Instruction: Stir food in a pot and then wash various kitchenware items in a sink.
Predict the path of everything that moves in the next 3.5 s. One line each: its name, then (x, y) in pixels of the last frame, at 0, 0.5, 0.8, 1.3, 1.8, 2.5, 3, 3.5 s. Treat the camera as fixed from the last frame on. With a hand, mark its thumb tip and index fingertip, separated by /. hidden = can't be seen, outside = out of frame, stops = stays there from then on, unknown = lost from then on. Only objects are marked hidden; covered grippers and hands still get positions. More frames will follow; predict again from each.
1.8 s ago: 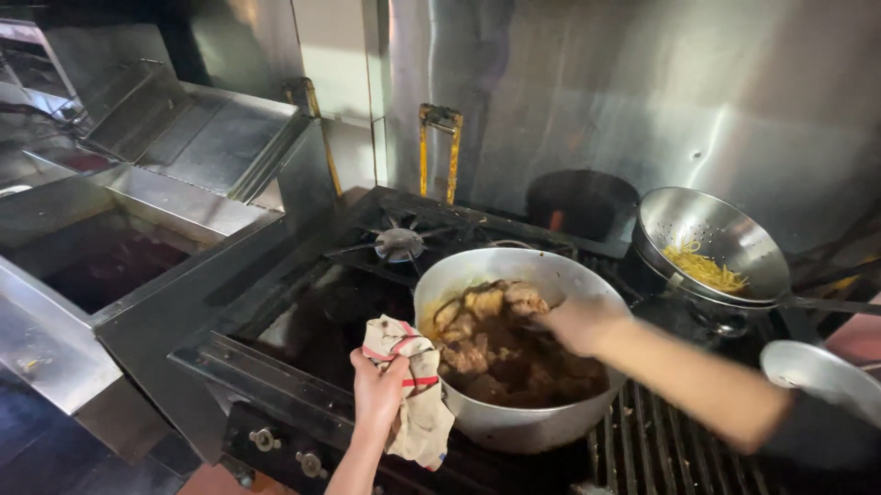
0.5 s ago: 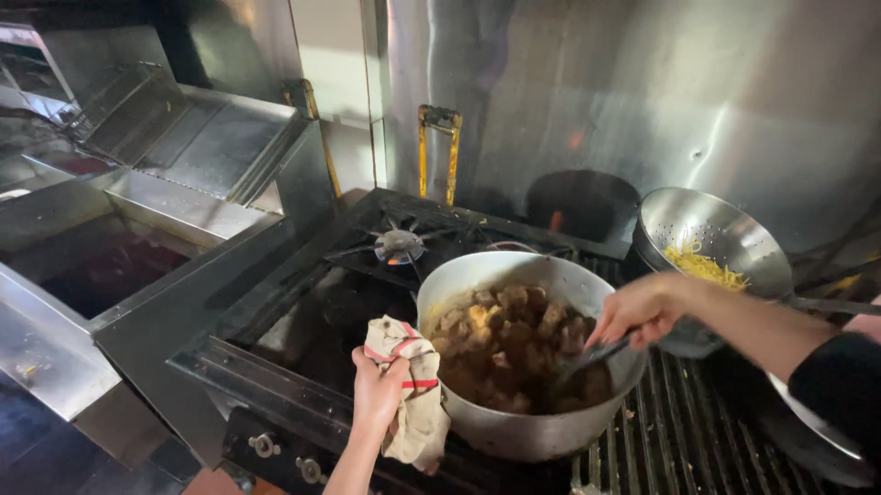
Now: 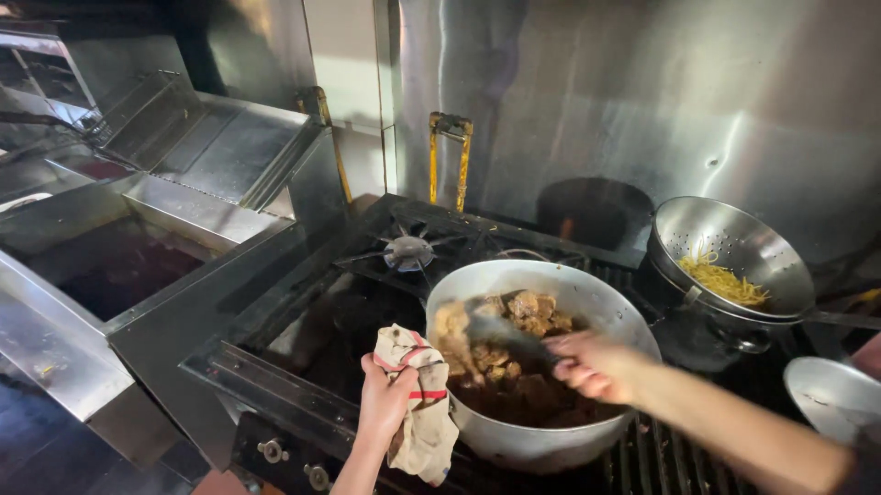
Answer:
cream towel with red stripes: (417, 400) (419, 401) (423, 401) (425, 400) (414, 386) (411, 384) (408, 384) (375, 394)
dark long-handled stirring spoon: (509, 340) (609, 340) (574, 392) (525, 361) (488, 368) (547, 365) (619, 376) outside
left hand: (409, 371)/(392, 359) (408, 369)/(389, 359) (413, 370)/(396, 358) (416, 369)/(400, 354) (410, 354)/(393, 339) (413, 352)/(386, 337) (402, 354)/(381, 346) (374, 387)/(342, 363)
right hand: (558, 348)/(542, 344) (639, 319)/(637, 321) (595, 391)/(571, 394) (569, 361)/(564, 364) (536, 394)/(524, 383) (617, 391)/(599, 369) outside/(672, 445) outside

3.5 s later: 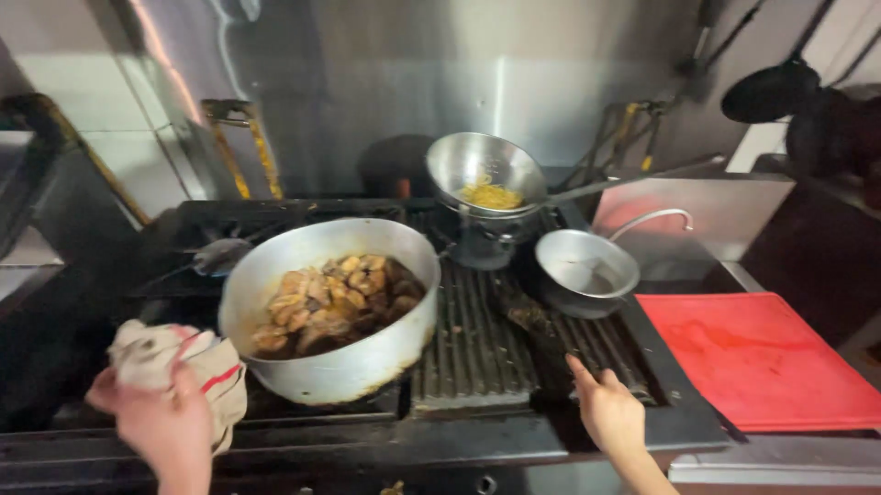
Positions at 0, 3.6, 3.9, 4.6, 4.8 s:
left hand: (176, 368)/(125, 356) outside (858, 241)/(836, 231) outside outside
right hand: (583, 385)/(575, 357) outside outside outside outside

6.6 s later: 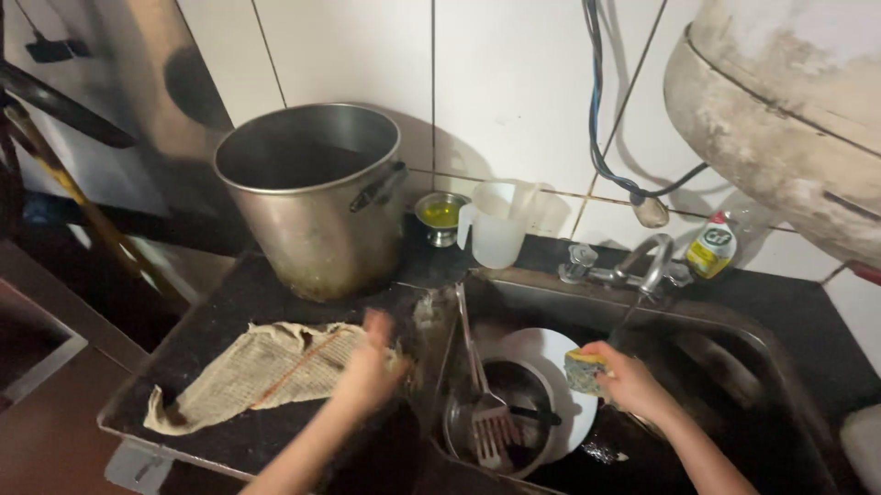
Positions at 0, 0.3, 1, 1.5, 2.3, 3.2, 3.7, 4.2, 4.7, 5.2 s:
yellow scouring sponge: (585, 371) (590, 380) (718, 410) (822, 441) (536, 398) (575, 309) (550, 303) (526, 298) (551, 356) (522, 319)
large tarnished round metal pan: (661, 385) (661, 385) (661, 385) (688, 374) (582, 359) (532, 357) (537, 339) (529, 358) (530, 369) (528, 375)
left hand: (404, 364)/(386, 324) (375, 289)/(320, 277) (519, 414)/(531, 401) (680, 400)/(682, 393) (519, 348)/(507, 333) (479, 352)/(480, 307) (485, 337)/(476, 315) (479, 344)/(472, 322) (502, 330)/(484, 309) (506, 337)/(509, 339)
right hand: (607, 382)/(584, 355) (607, 396)/(588, 362) (726, 425)/(721, 381) (869, 437)/(831, 410) (526, 398)/(519, 390) (563, 327)/(555, 324) (503, 321)/(498, 295) (493, 331)/(501, 302) (546, 381)/(537, 349) (536, 327)/(526, 295)

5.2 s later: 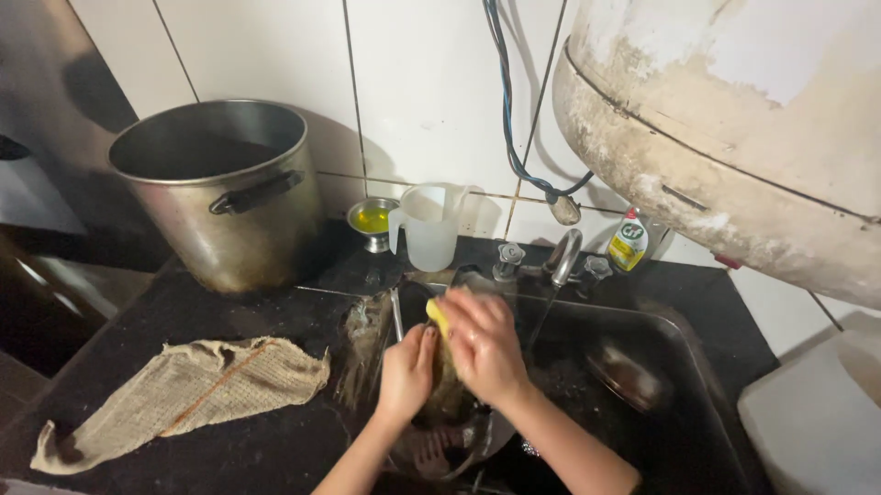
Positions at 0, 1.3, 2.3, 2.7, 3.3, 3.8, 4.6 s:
yellow scouring sponge: (438, 315) (586, 439) stops
large tarnished round metal pan: (452, 371) (535, 368) (472, 331) (554, 378) (607, 412) (526, 310) (597, 389)
left hand: (431, 335)/(436, 337) (454, 328)/(474, 336) (376, 309)/(393, 320) (499, 380)/(502, 368) (598, 331)/(578, 326) (442, 325)/(447, 285) (536, 338)/(536, 337)
right hand: (457, 322)/(446, 291) (612, 354)/(595, 356) (548, 306)/(527, 312) (596, 321)/(587, 311) (650, 369)/(644, 332) (564, 338)/(567, 329) (647, 369)/(657, 354)

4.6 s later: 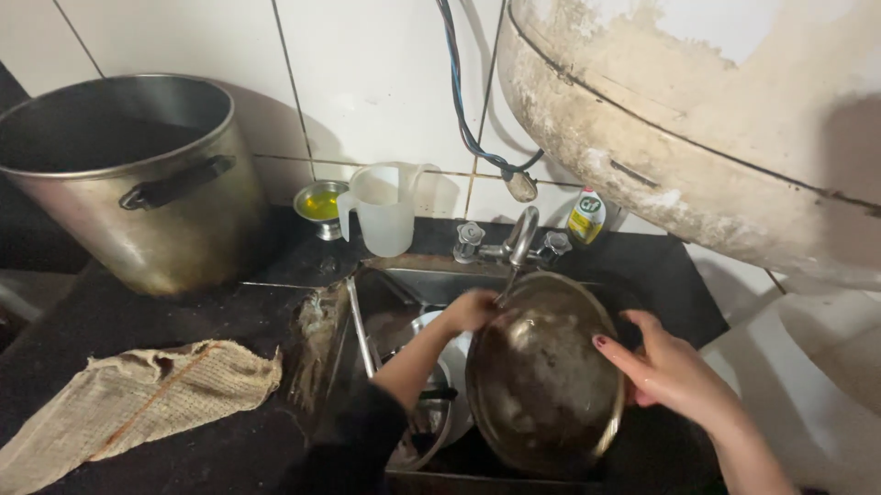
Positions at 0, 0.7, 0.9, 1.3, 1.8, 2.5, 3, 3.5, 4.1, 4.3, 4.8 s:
yellow scouring sponge: (540, 422) (540, 422) (539, 401) (612, 363) (831, 362) hidden hidden (824, 280) (479, 397) (479, 317) (448, 317)
large tarnished round metal pan: (545, 374) (413, 288) (373, 326) (176, 347) (168, 352) stops
small shiny steel bowl: (592, 361) (592, 361) (592, 361) (592, 361) (592, 361) (700, 313) (714, 320) (588, 349) (469, 354) (478, 380) (428, 320)
left hand: (500, 321)/(501, 319) (346, 321)/(354, 267) (296, 355)/(312, 306) (115, 403)/(108, 431) (595, 384)/(596, 379) (525, 368)/(541, 343) (527, 368)/(534, 355) (480, 355)/(476, 325) (412, 356)/(414, 316) (420, 361)/(430, 324) (393, 331)/(390, 294)
right hand: (603, 350)/(614, 335) (508, 349)/(525, 321) (534, 409)/(537, 359) (615, 362)/(608, 327) (818, 378)/(818, 317) (752, 318)/(755, 306) (752, 357)/(736, 345) (791, 328)/(785, 282) (488, 405)/(478, 406) (478, 347)/(473, 349) (438, 376)/(450, 396)

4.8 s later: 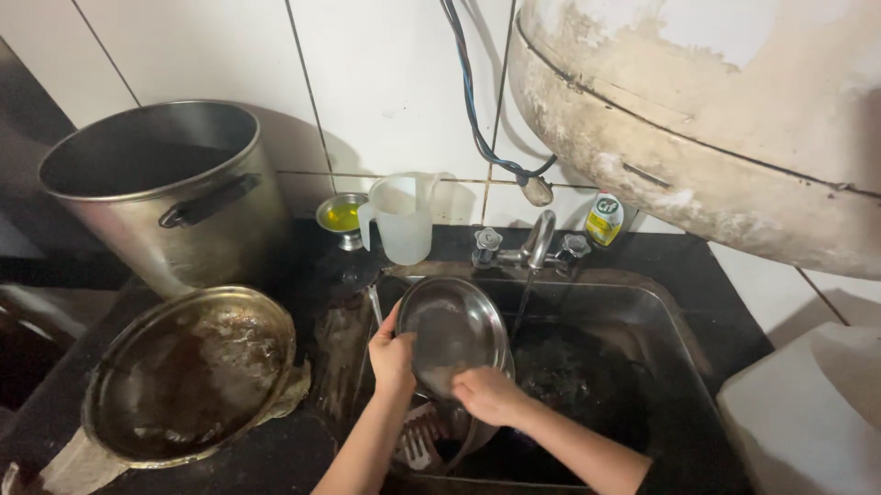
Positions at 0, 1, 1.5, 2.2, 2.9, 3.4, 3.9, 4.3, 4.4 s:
yellow scouring sponge: (472, 327) (402, 332) (448, 302) (472, 402) (454, 349) (569, 391) (585, 422) stops
small shiny steel bowl: (452, 338) (455, 350) (452, 370) (466, 297) (426, 339) (503, 327) (556, 311) (495, 310) (481, 313)
left hand: (411, 340)/(407, 302) (404, 339)/(402, 319) (422, 352)/(432, 355) (447, 370)/(444, 358) (377, 340)/(400, 359) (463, 290)/(477, 298) (506, 278)/(508, 292) (449, 333)/(451, 331) (436, 346)/(440, 339)
right hand: (458, 384)/(471, 404) (407, 376)/(402, 335) (447, 319)/(453, 293) (463, 353)/(457, 361) (473, 355)/(466, 318) (577, 385)/(571, 364) (618, 321)/(609, 323) (522, 318)/(529, 317) (514, 303)/(514, 314)

